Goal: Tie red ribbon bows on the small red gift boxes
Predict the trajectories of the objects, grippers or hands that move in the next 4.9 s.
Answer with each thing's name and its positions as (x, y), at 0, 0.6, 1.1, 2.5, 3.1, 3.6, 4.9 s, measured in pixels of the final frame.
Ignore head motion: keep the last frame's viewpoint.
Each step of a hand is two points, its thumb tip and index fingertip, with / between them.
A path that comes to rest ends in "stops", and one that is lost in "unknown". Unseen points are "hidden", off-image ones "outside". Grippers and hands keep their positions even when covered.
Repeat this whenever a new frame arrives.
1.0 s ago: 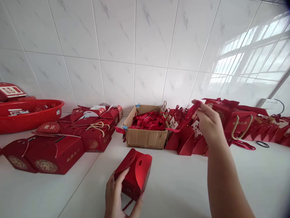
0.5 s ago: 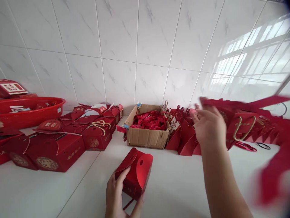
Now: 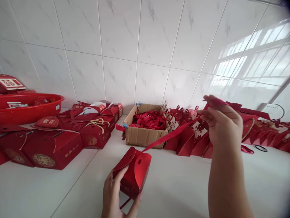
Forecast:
red satin ribbon: (181, 128) (180, 151) (166, 158) (163, 169) (161, 170) (161, 171) (189, 141)
left hand: (137, 187)/(127, 166) (136, 190)/(123, 170) (135, 158)/(134, 148) (135, 155)/(136, 156) (130, 164)/(136, 159) (134, 164)/(137, 167) (134, 162)/(130, 159)
right hand: (211, 108)/(210, 98) (176, 126)/(177, 136) (160, 149)/(160, 162) (144, 157)/(144, 161) (149, 159)/(155, 165) (145, 159)/(148, 161) (238, 100)/(226, 101)

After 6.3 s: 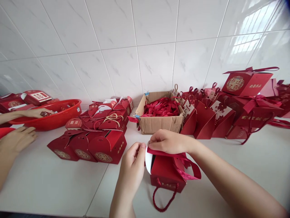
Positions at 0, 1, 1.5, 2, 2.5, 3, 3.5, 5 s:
small red gift box with red cord handle: (167, 171) (162, 168) (164, 167) (166, 168) (183, 176) (216, 166) (184, 148) (174, 153)
red satin ribbon: (182, 161) (119, 156) (136, 153) (138, 152) (153, 145) (173, 134) (176, 116) (172, 107)
right hand: (152, 147)/(160, 151) (181, 156)/(183, 159) (183, 136)/(188, 139) (184, 133)/(187, 136) (197, 125)/(210, 132) (220, 87)/(225, 96) (229, 68)/(207, 94) (182, 97)/(179, 91)

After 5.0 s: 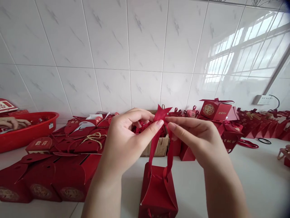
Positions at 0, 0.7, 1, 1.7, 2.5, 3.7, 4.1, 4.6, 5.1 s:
small red gift box with red cord handle: (158, 193) (158, 180) (158, 177) (158, 178) (157, 176) (158, 174) stops
red satin ribbon: (159, 136) (150, 138) (149, 137) (149, 136) (149, 135) (150, 133) (163, 124) (163, 125) (163, 129)
left hand: (162, 122)/(160, 123) (152, 112)/(149, 114) (152, 115)/(150, 114) (151, 113)/(148, 113) (153, 111)/(150, 113) (151, 109)/(148, 108) (169, 119)/(164, 117) (168, 120)/(163, 120) (169, 124)/(167, 123)
right hand: (167, 127)/(165, 121) (183, 113)/(190, 108) (175, 115)/(178, 109) (178, 114)/(183, 110) (174, 116)/(176, 110) (177, 114)/(178, 111) (170, 119)/(169, 118) (170, 122)/(170, 119) (172, 118)/(166, 123)

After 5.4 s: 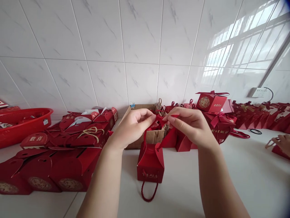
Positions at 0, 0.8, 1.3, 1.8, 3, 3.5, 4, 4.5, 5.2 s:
small red gift box with red cord handle: (150, 163) (151, 164) (152, 171) (150, 168) (152, 163) (151, 164) (151, 164) (151, 164) (159, 175)
red satin ribbon: (159, 122) (155, 118) (154, 128) (150, 147) (151, 149) (151, 153) (151, 153) (150, 153) (160, 159)
left hand: (157, 115)/(157, 123) (151, 111)/(152, 120) (131, 136)/(135, 125) (107, 151)/(105, 138) (141, 151)/(138, 148) (144, 152)/(142, 159) (143, 154)/(131, 159) (142, 155)/(137, 158) (150, 163)/(146, 163)
right hand: (169, 118)/(165, 124) (166, 113)/(158, 111) (180, 127)/(176, 126) (197, 150)/(194, 152) (158, 148)/(165, 159) (160, 146)/(170, 156) (164, 145)/(176, 153) (162, 150)/(172, 160) (168, 154)/(164, 153)

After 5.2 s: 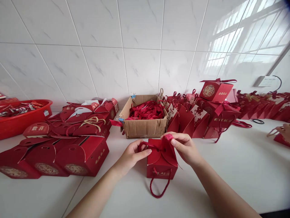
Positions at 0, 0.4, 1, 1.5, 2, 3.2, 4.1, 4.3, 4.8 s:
red satin ribbon: (162, 145) (162, 145) (163, 146) (161, 146) (158, 146) (160, 140) (157, 144) stops
left hand: (152, 150)/(147, 150) (152, 149)/(147, 151) (152, 149)/(149, 148) (152, 149)/(147, 149) (145, 142)/(142, 148) (160, 146)/(160, 140) (155, 144)/(155, 145) (155, 144)/(155, 145) (153, 142)/(153, 142)
right hand: (170, 141)/(166, 140) (168, 138)/(163, 138) (167, 139)/(162, 139) (164, 141)/(165, 135) (163, 143)/(163, 143) (160, 143)/(161, 146) (160, 146)/(157, 147) (159, 144)/(158, 151) (158, 142)/(158, 153)

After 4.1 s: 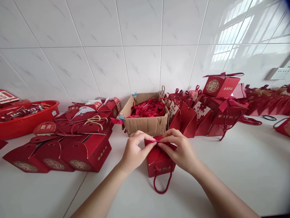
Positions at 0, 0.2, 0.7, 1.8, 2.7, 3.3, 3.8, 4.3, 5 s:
small red gift box with red cord handle: (160, 159) (160, 159) (157, 159) (153, 165) (155, 165) (154, 165) (156, 166) stops
red satin ribbon: (156, 142) (156, 141) (155, 142) (155, 148) (150, 157) stops
left hand: (155, 141)/(155, 143) (154, 141)/(154, 143) (153, 139)/(153, 139) (152, 142)/(153, 145) (151, 144)/(157, 137) (150, 146)/(150, 148) (151, 150)/(150, 150) (153, 148)/(152, 151) (156, 150)/(149, 156)
right hand: (159, 143)/(157, 145) (158, 142)/(158, 148) (157, 140)/(157, 151) (165, 149)/(164, 146) (164, 150)/(150, 155) (162, 152)/(150, 158) stops

